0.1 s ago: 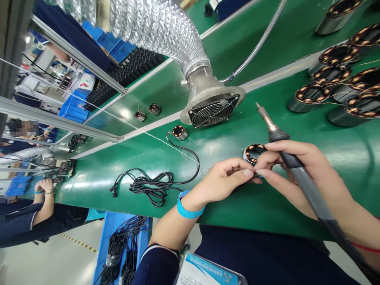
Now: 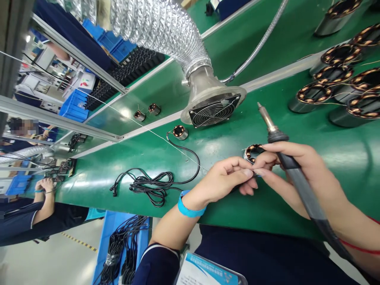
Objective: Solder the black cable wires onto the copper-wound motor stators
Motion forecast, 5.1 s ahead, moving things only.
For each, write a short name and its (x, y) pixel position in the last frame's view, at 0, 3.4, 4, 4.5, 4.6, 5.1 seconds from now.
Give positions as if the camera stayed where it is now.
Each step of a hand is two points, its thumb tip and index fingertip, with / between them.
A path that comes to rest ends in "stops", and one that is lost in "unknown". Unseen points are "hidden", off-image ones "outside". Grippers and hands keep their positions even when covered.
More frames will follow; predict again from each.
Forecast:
soldering iron: (295, 170) hidden (277, 154) (273, 154) (272, 155) (270, 157)
black cable with stripped wire ends: (253, 173) (228, 155) (227, 157) (225, 160) stops
thin silver solder wire: (110, 107) (146, 134) (139, 131) (135, 128) (134, 129) (134, 131)
left hand: (262, 170)/(250, 176) (240, 152)/(238, 155) (238, 153)/(238, 155) (240, 155)/(236, 158) (240, 155)/(236, 158) (238, 157)/(238, 162)

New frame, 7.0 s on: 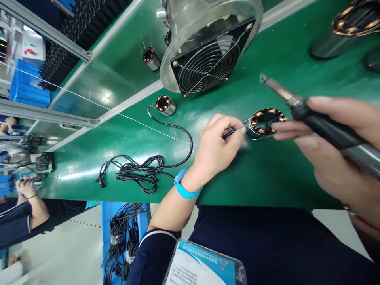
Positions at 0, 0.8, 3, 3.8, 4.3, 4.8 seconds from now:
soldering iron: hidden (292, 140) hidden (331, 135) (292, 125) (293, 134)
copper-wound motor stator: (264, 124) (261, 123) (266, 123) (266, 123) (261, 124) (264, 134)
black cable with stripped wire ends: (229, 132) (244, 134) (234, 138) (235, 137) (236, 134) (246, 138)
thin silver solder wire: (107, 108) (98, 111) (117, 110) (112, 109) (101, 110) (101, 110)
left hand: (241, 128)/(241, 133) (246, 128)/(248, 132) (242, 132)/(244, 137) (242, 131)/(245, 133) (243, 135)/(236, 133) (252, 133)/(244, 136)

